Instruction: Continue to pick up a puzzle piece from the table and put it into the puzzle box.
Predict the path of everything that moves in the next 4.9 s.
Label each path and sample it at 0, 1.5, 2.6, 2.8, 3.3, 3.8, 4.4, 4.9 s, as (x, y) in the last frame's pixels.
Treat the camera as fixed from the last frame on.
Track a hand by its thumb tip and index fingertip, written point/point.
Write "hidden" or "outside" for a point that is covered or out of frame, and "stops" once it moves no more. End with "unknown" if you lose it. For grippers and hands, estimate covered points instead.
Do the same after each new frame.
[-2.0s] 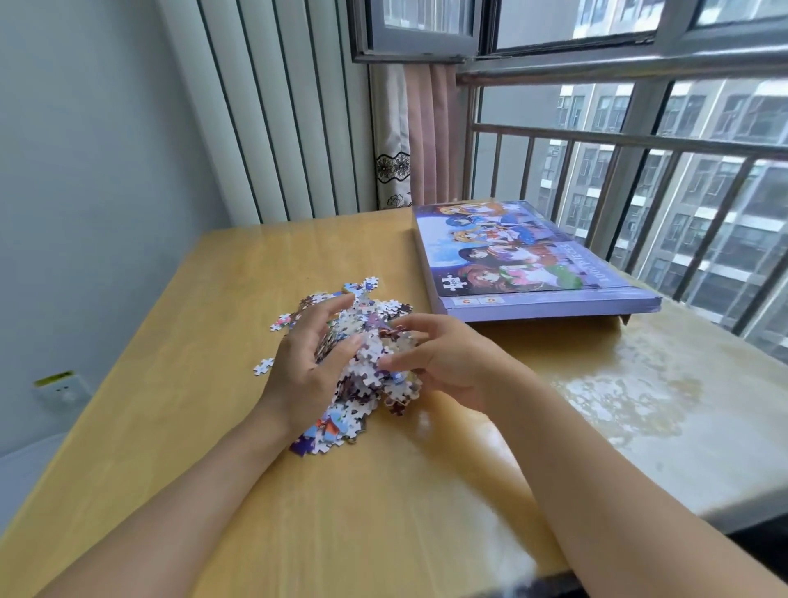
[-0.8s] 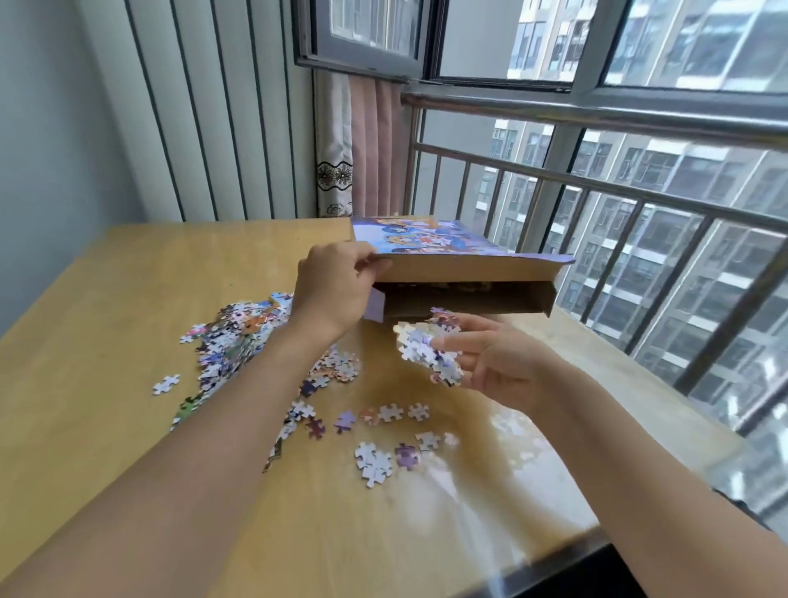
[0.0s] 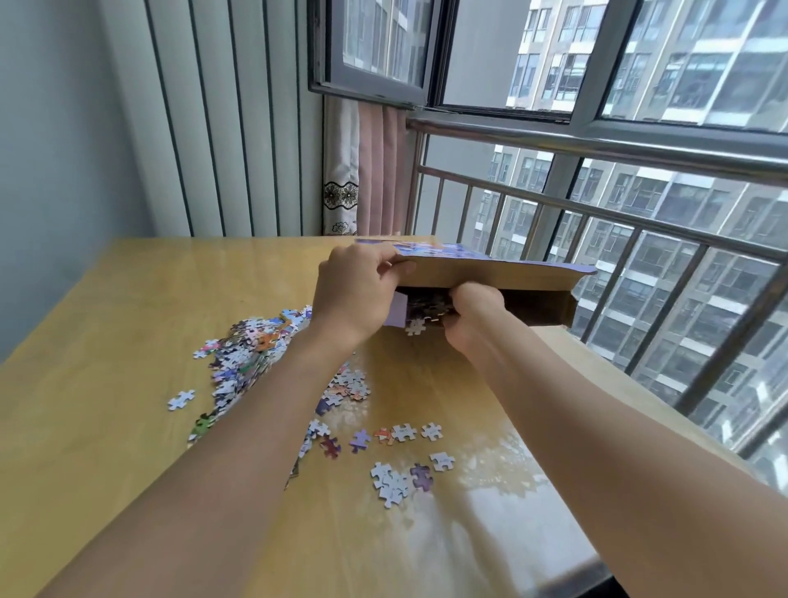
purple puzzle box: (458, 274) (449, 292) stops
pile of loose puzzle pieces: (277, 380) (277, 380) (296, 403) (295, 407) (296, 418) (294, 427) (289, 434) (302, 424)
handful of puzzle pieces: (426, 311) (442, 332) hidden hidden hidden hidden hidden hidden
handful of puzzle pieces: hidden hidden hidden hidden hidden (294, 377) (278, 348) (291, 334)
left hand: (412, 259)/(405, 267) (393, 306)/(392, 305) (260, 353)/(254, 325) (290, 388)/(246, 323) (303, 407)/(278, 336) (323, 421)/(257, 300) (212, 308)/(236, 297) (283, 365)/(275, 334)
right hand: (451, 301)/(448, 286) (376, 419)/(390, 374) (254, 295)/(286, 293) (240, 310)/(266, 326) (257, 344)/(299, 359) (252, 362)/(283, 367) (268, 371)/(282, 319) (294, 376)/(284, 340)

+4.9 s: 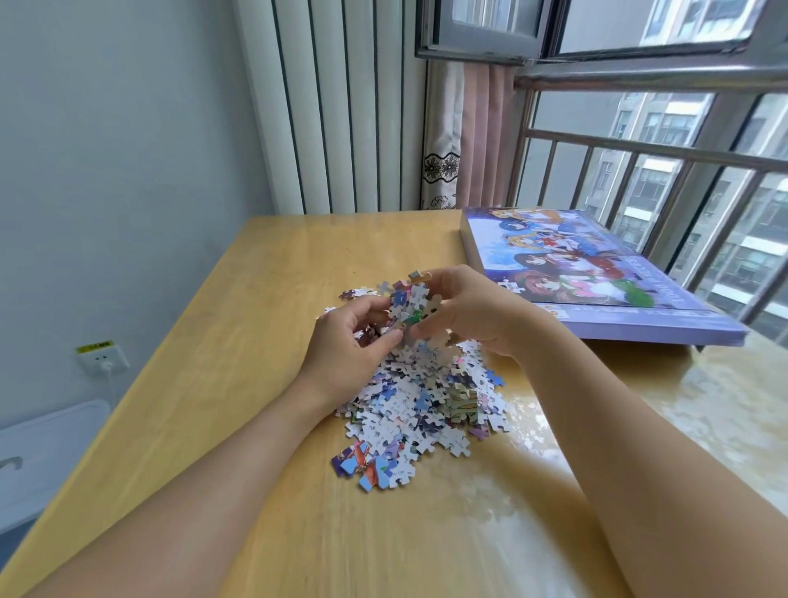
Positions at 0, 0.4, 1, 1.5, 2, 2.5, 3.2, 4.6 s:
purple puzzle box: (569, 269) (569, 269) (569, 269) (586, 247) (586, 242) (606, 196) (607, 138) (566, 267)
pile of loose puzzle pieces: (412, 399) (412, 399) (412, 399) (412, 399) (412, 399) (412, 399) (412, 399) (402, 384)
handful of puzzle pieces: (409, 303) (421, 295) (559, 361) (610, 316) (561, 278) (577, 218) hidden hidden
left hand: (400, 334)/(392, 303) (407, 324)/(390, 291) (492, 333)/(502, 262) (538, 243)/(523, 256) (530, 238)/(532, 251) (537, 154)/(535, 174) (573, 1)/(577, 21) (359, 300)/(353, 289)
right hand: (412, 345)/(401, 309) (413, 334)/(418, 311) (545, 393)/(540, 358) (593, 318)/(585, 315) (572, 275)/(565, 263) (593, 237)/(593, 224) (697, 84)/(678, 92) (451, 324)/(429, 306)

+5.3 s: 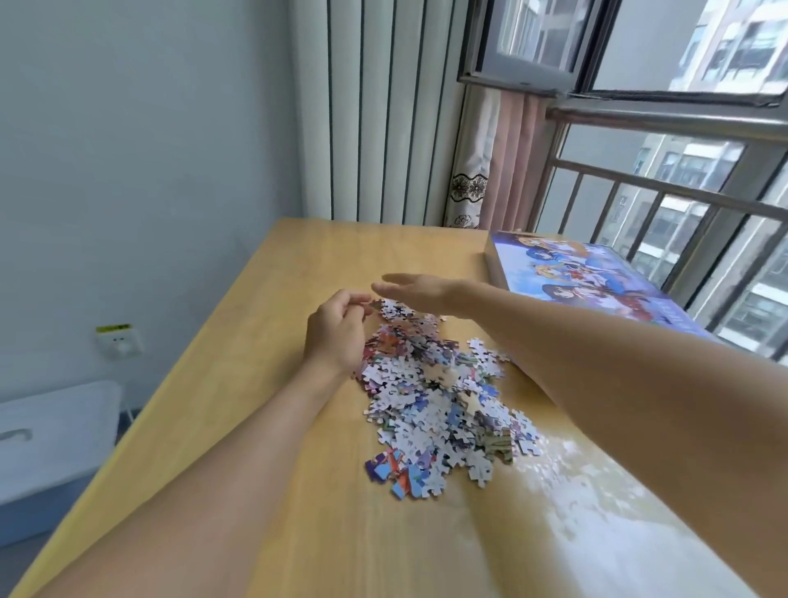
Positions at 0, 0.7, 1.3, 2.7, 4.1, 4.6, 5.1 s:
purple puzzle box: (585, 284) (585, 284) (585, 284) (616, 306) (656, 271) (645, 245) (645, 179)
pile of loose puzzle pieces: (433, 402) (428, 416) (429, 415) (456, 408) stops
handful of puzzle pieces: hidden hidden (440, 360) (590, 418) (621, 284) (616, 268) hidden
left hand: (353, 302)/(371, 297) (409, 321)/(422, 324) (403, 311)/(420, 317) (519, 349)/(544, 317) (592, 230)/(589, 240) (578, 203)/(576, 204) (585, 96)/(583, 111)
right hand: (368, 288)/(380, 285) (466, 503)/(424, 346) (440, 377)/(421, 331) (569, 412)/(573, 420) (742, 243)/(648, 247) (652, 298)/(647, 263) (706, 187)/(686, 197)

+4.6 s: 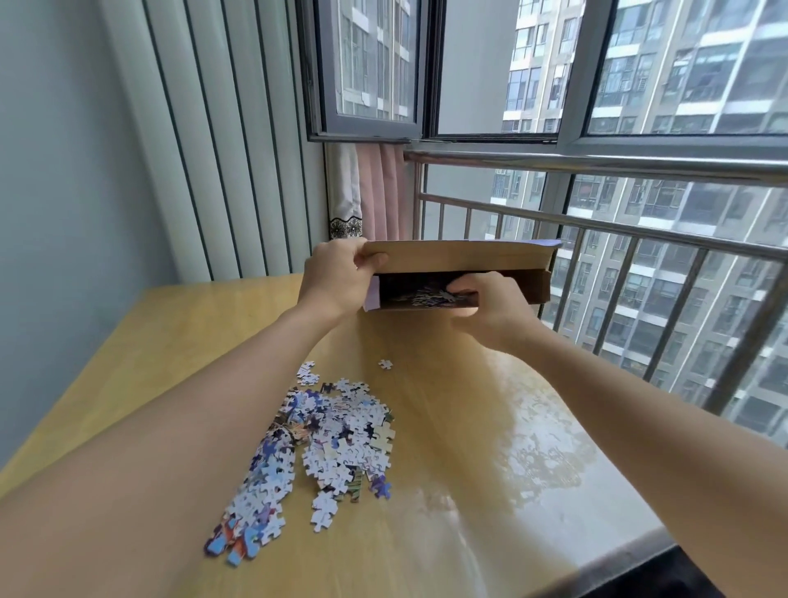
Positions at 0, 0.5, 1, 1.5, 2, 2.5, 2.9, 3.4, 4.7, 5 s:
purple puzzle box: (449, 274) (425, 225) (422, 234) (412, 305) (408, 319) (408, 319) (408, 319) (408, 319) (408, 314) (406, 310)
pile of loose puzzle pieces: (314, 451) (314, 451) (314, 451) (314, 451) (314, 451) (302, 466) (309, 479) (322, 481) stops
handful of puzzle pieces: hidden hidden hidden hidden hidden hidden (309, 434) (301, 420) (409, 379) (406, 362)
left hand: (380, 252)/(383, 251) (353, 173)/(355, 184) (347, 195)/(349, 205) (348, 301)/(350, 295) (336, 350)/(332, 327) (282, 390)/(279, 379) (226, 362)/(278, 364) (221, 356)/(265, 354) (357, 311)/(359, 309) (357, 302)/(357, 299)
right hand: (459, 316)/(453, 288) (464, 229)/(455, 237) (432, 262)/(424, 267) (373, 383)/(366, 371) (354, 391)/(350, 379) (291, 456)/(342, 433) (256, 420)/(314, 399) (280, 449)/(308, 414) (395, 390)/(396, 387) (391, 357)/(395, 357)

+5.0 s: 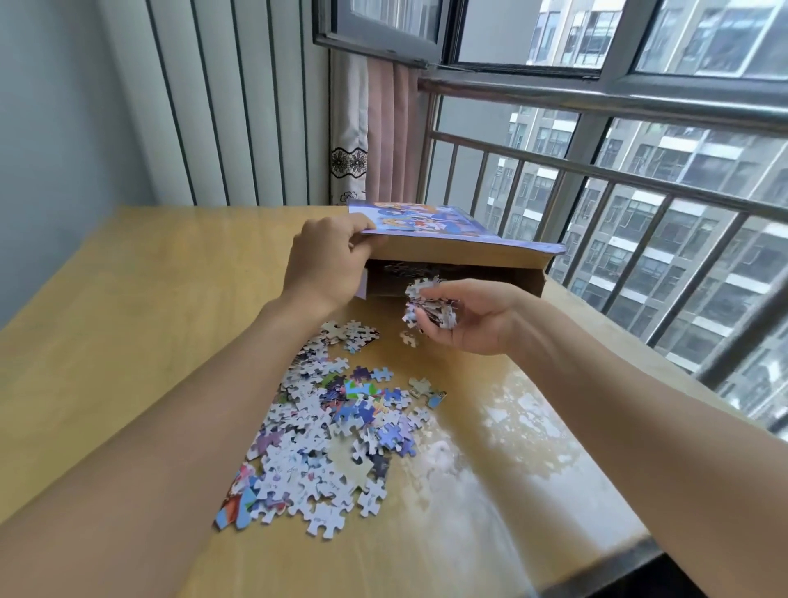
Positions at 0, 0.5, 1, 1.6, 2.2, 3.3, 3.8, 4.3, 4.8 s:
purple puzzle box: (438, 244) (441, 239) (444, 238) (441, 228) (437, 250) (427, 263) stops
pile of loose puzzle pieces: (330, 432) (330, 432) (330, 432) (330, 432) (330, 432) (319, 432) (313, 432) (319, 425) (315, 433)
handful of puzzle pieces: (428, 306) (418, 264) (421, 266) (397, 255) (406, 285) hidden hidden hidden hidden
left hand: (378, 231)/(377, 228) (367, 215)/(373, 212) (368, 210)/(371, 206) (358, 191)/(362, 189) (375, 239)/(372, 234) (261, 339)/(286, 320) (310, 371)/(313, 333) (318, 428)/(305, 329) (312, 385)/(304, 345)
right hand: (415, 299)/(416, 300) (433, 259)/(428, 242) (466, 275)/(457, 251) (433, 274)/(410, 244) (446, 334)/(445, 340) (271, 392)/(280, 287) (300, 395)/(291, 339) (336, 430)/(289, 320) (326, 403)/(302, 348)

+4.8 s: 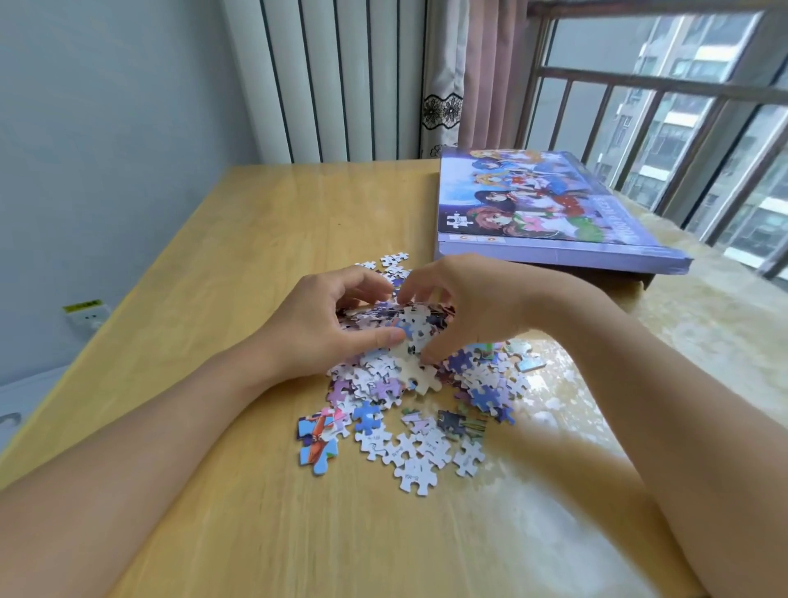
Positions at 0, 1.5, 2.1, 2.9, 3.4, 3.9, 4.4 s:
purple puzzle box: (542, 210) (549, 183) (560, 174) (553, 111) (555, 55) (525, 187) (527, 203)
pile of loose puzzle pieces: (406, 385) (417, 361) (417, 361) (417, 361) (417, 361) (417, 361) (404, 382)
handful of puzzle pieces: (406, 323) (536, 260) (534, 211) (530, 130) hidden hidden hidden
left hand: (404, 337)/(396, 296) (465, 176)/(453, 191) (473, 155)/(475, 162) (441, 76)/(411, 35) (442, 71)/(431, 8) (433, 173)/(434, 173) (398, 215)/(434, 216)
right hand: (417, 356)/(394, 300) (516, 271)/(519, 258) (539, 203)/(539, 188) (583, 139)/(579, 147) (600, 53)/(593, 67) (507, 245)/(505, 253) (353, 276)/(367, 242)

